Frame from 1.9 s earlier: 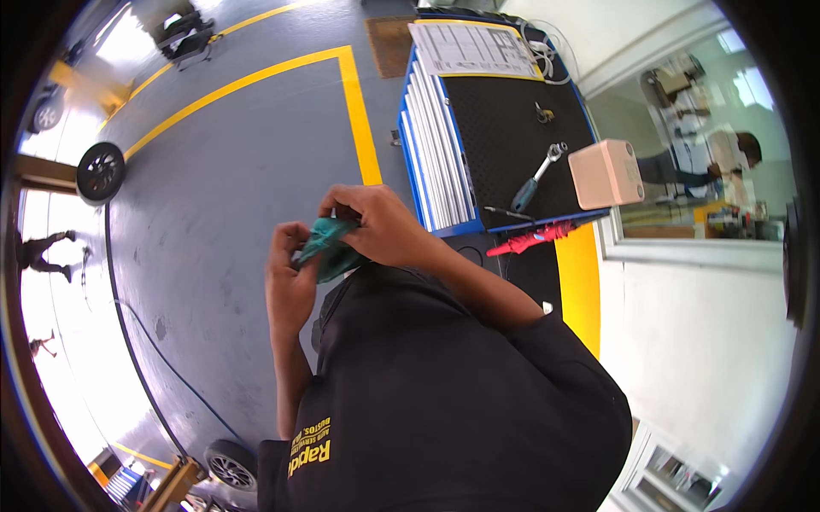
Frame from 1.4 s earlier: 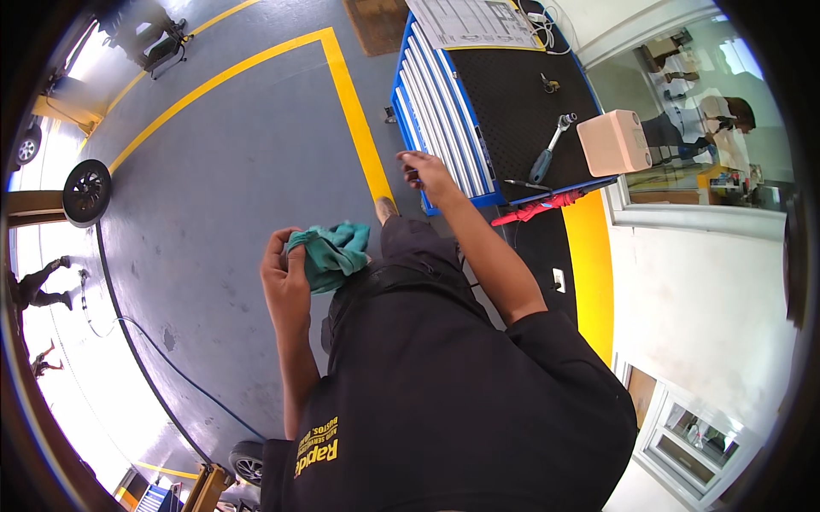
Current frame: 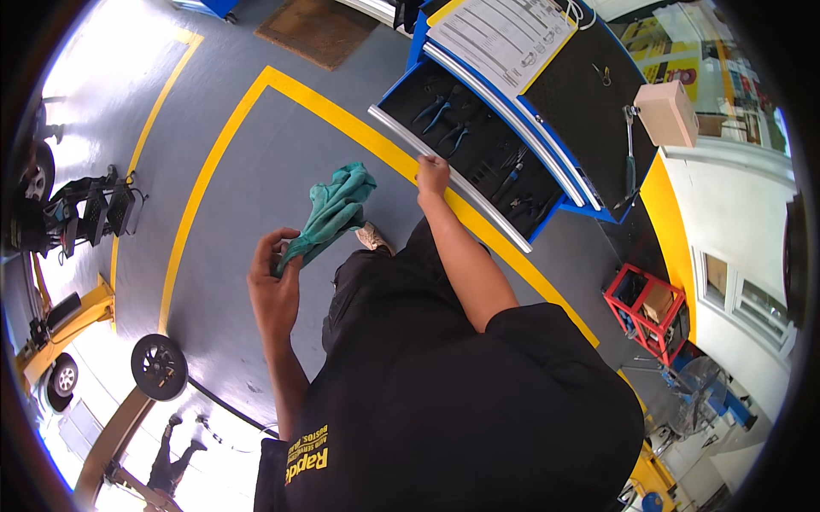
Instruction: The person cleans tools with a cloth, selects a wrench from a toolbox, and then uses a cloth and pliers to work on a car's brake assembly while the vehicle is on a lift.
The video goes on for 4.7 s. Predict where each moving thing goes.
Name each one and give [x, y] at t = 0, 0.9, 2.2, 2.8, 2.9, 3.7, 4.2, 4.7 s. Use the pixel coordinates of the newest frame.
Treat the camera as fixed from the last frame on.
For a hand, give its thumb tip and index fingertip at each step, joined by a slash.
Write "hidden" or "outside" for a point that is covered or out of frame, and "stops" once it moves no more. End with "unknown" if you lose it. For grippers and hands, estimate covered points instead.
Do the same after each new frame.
teal cloth rag: [333, 211] [327, 241] [283, 287] [281, 287] [281, 288] [292, 295] stops
blue-handled cutting pliers: [436, 109] [411, 139] [310, 237] [321, 274] [326, 281] [333, 294] [334, 283] [335, 280]
blue tool cart drawer with silver handle: [468, 151] [446, 187] stops
left hand: [295, 255]/[294, 236] [296, 262]/[296, 240] [241, 276]/[242, 269] [244, 275]/[231, 269] [247, 274]/[236, 270] [264, 280]/[252, 275] [275, 286]/[265, 278] [276, 285]/[263, 276]
right hand: [424, 157]/[424, 163] [392, 146]/[406, 159] [345, 249]/[315, 263] [354, 287]/[328, 297] [356, 291]/[332, 297] [374, 302]/[341, 307] [370, 291]/[348, 296] [348, 290]/[360, 293]

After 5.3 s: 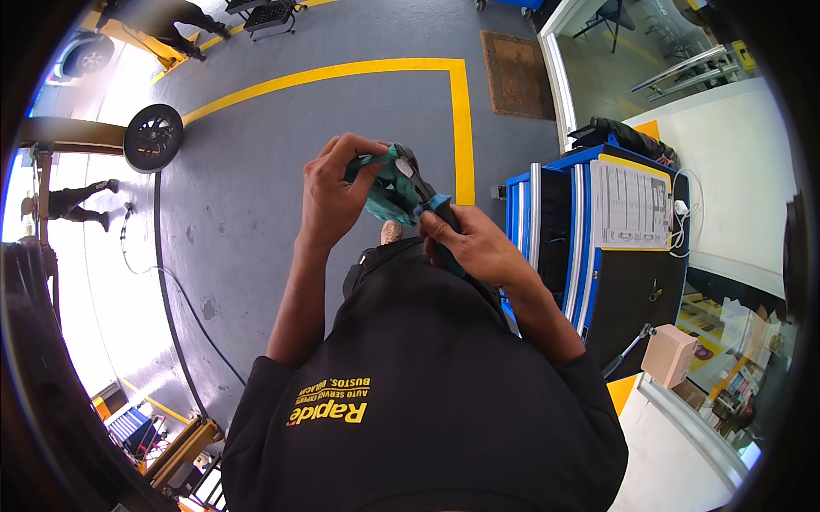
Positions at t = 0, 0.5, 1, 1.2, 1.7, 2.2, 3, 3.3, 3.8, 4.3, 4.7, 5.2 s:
teal cloth rag: [387, 188] [394, 184] [406, 179] [412, 180] [404, 168] [399, 170] [407, 187] [406, 189] [407, 187] [415, 191] [422, 192] [423, 188]
blue-handled cutting pliers: [429, 202] [436, 200] [449, 205] [454, 206] [440, 209] [434, 212] [442, 224] [439, 222] [441, 222] [449, 226] stops
left hand: [377, 161]/[381, 151] [385, 157]/[389, 149] [397, 151]/[399, 143] [404, 153]/[411, 141] [400, 143]/[403, 131] [394, 145]/[390, 135] [398, 162]/[398, 154] [397, 164]/[394, 156] [404, 163]/[399, 155] [407, 165]/[402, 157] [411, 168]/[410, 160] [413, 167]/[416, 161]
right hand: [420, 214]/[428, 239] [419, 210]/[428, 244] [435, 218]/[440, 243] [440, 220]/[445, 239] [432, 232]/[433, 241] [427, 233]/[436, 248] [429, 240]/[435, 263] [426, 243]/[429, 264] [426, 236]/[427, 269] [427, 234]/[437, 261] [434, 251]/[421, 250] [434, 245]/[436, 259]

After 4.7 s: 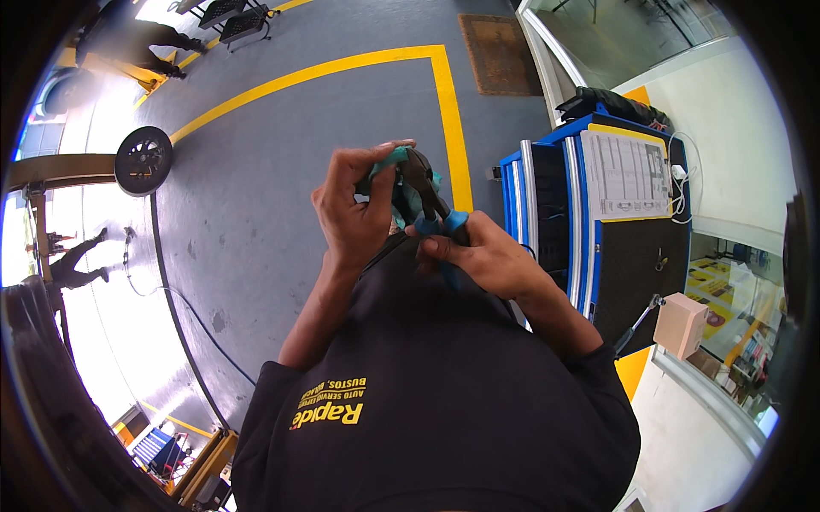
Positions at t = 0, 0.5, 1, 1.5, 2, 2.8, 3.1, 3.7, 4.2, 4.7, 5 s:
teal cloth rag: [401, 183] [402, 178] [380, 165] [408, 180] [419, 189] [445, 211] [493, 239] [532, 322] [480, 378] [461, 404] [504, 400]
blue-handled cutting pliers: [437, 215] [437, 210] [507, 191] [545, 225] stops
left hand: [388, 159]/[385, 151] [389, 158]/[391, 152] [309, 118]/[312, 114] [396, 141]/[408, 140] [398, 148]/[406, 153] [444, 246]/[428, 241] [486, 250]/[480, 249] [486, 394]/[468, 389] [425, 400]/[419, 388] [454, 418]/[453, 416] [486, 429]/[477, 435]
right hand: [422, 242]/[410, 241] [420, 235]/[426, 249] [493, 208]/[498, 217] [536, 228]/[550, 225] [420, 173]/[421, 152] [458, 246]/[460, 232] [502, 251]/[502, 241] [546, 377]/[559, 368] [458, 407]/[470, 394] [470, 431]/[479, 423] [501, 437]/[511, 427]

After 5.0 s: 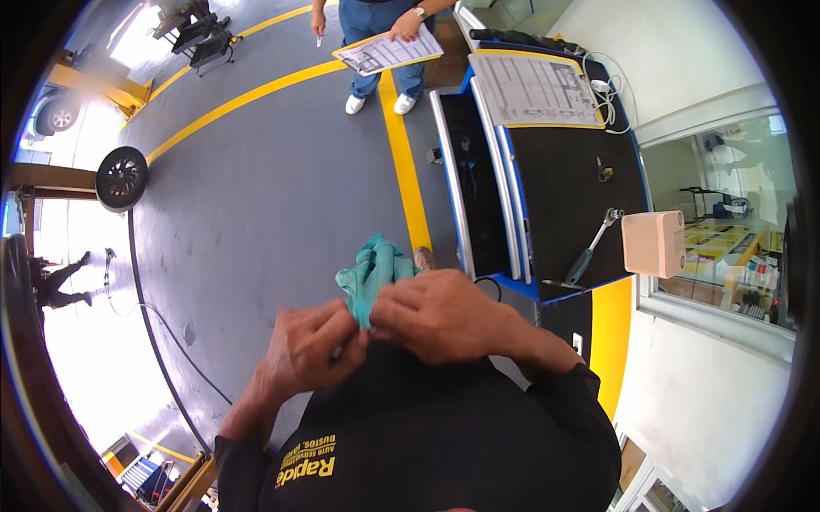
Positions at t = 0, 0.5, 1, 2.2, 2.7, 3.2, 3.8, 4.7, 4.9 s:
teal cloth rag: [373, 276] [378, 258] [339, 297] [328, 259] [319, 282] [330, 302] [355, 311] [303, 239] [311, 227]
left hand: [362, 329]/[345, 332] [401, 318]/[375, 315] [366, 357]/[321, 366] [275, 237]/[277, 243] [309, 286]/[299, 277] [324, 346]/[284, 359] [226, 341]/[208, 365] [279, 218]/[304, 199] [287, 218]/[294, 212]
right hand: [379, 336]/[391, 319] [408, 315]/[402, 290] [370, 352]/[382, 333] [378, 217]/[383, 217] [328, 274]/[335, 262] [361, 343]/[362, 325] [500, 176]/[501, 182] [299, 188]/[280, 175] [353, 149]/[337, 131]

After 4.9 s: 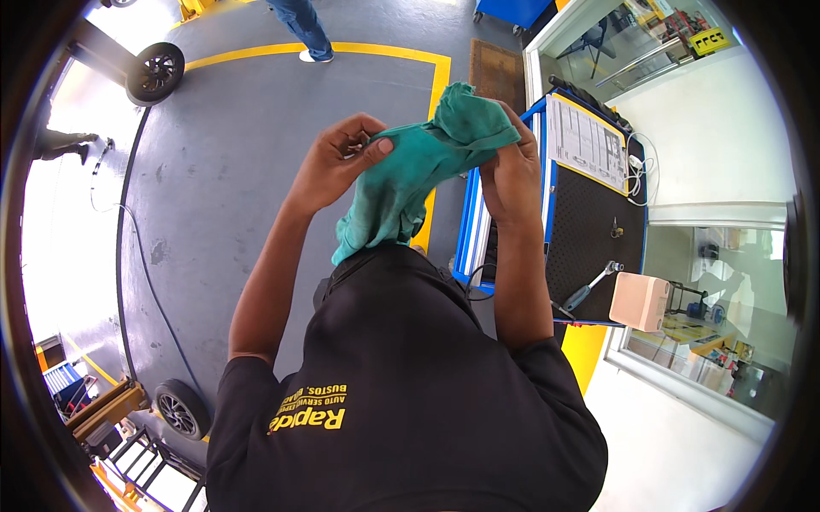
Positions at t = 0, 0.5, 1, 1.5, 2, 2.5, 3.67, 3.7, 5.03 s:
teal cloth rag: [413, 164] [436, 157] [444, 187] [435, 189] [331, 233] [288, 232] [313, 190] [323, 178] [451, 104]
blue-handled cutting pliers: [524, 181] [524, 181] [524, 181] hidden hidden hidden hidden hidden [489, 195]
left hand: [395, 146]/[394, 146] [402, 149]/[397, 153] [402, 204]/[384, 205] [376, 197]/[354, 220] [328, 211]/[326, 214] [292, 238]/[283, 225] [295, 203]/[302, 198] [306, 207]/[313, 202] [447, 91]/[437, 98]
right hand: [487, 119]/[476, 100] [499, 114]/[481, 102] [484, 133]/[466, 149] [506, 145]/[491, 138] [324, 225]/[326, 183] [299, 236]/[297, 218] [320, 114]/[340, 94] [327, 103]/[348, 84] [488, 189]/[504, 194]

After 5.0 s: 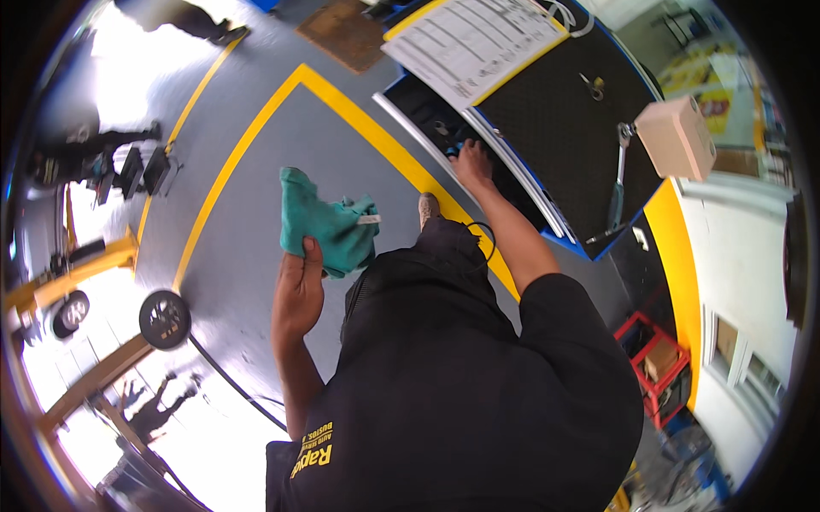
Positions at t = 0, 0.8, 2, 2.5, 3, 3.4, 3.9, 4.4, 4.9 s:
teal cloth rag: [328, 227] [688, 255] [568, 164] stops
blue-handled cutting pliers: [459, 147] [608, 355] [483, 169] [494, 177] [506, 170] [509, 173] [507, 179] [510, 185] [505, 180]
right hand: [451, 157]/[468, 143] [619, 351]/[623, 338] [469, 170]/[464, 173] [484, 180]/[483, 187] [497, 175]/[498, 190] [496, 176]/[500, 197] [492, 175]/[486, 192] [496, 184]/[498, 201] [493, 188]/[493, 198]

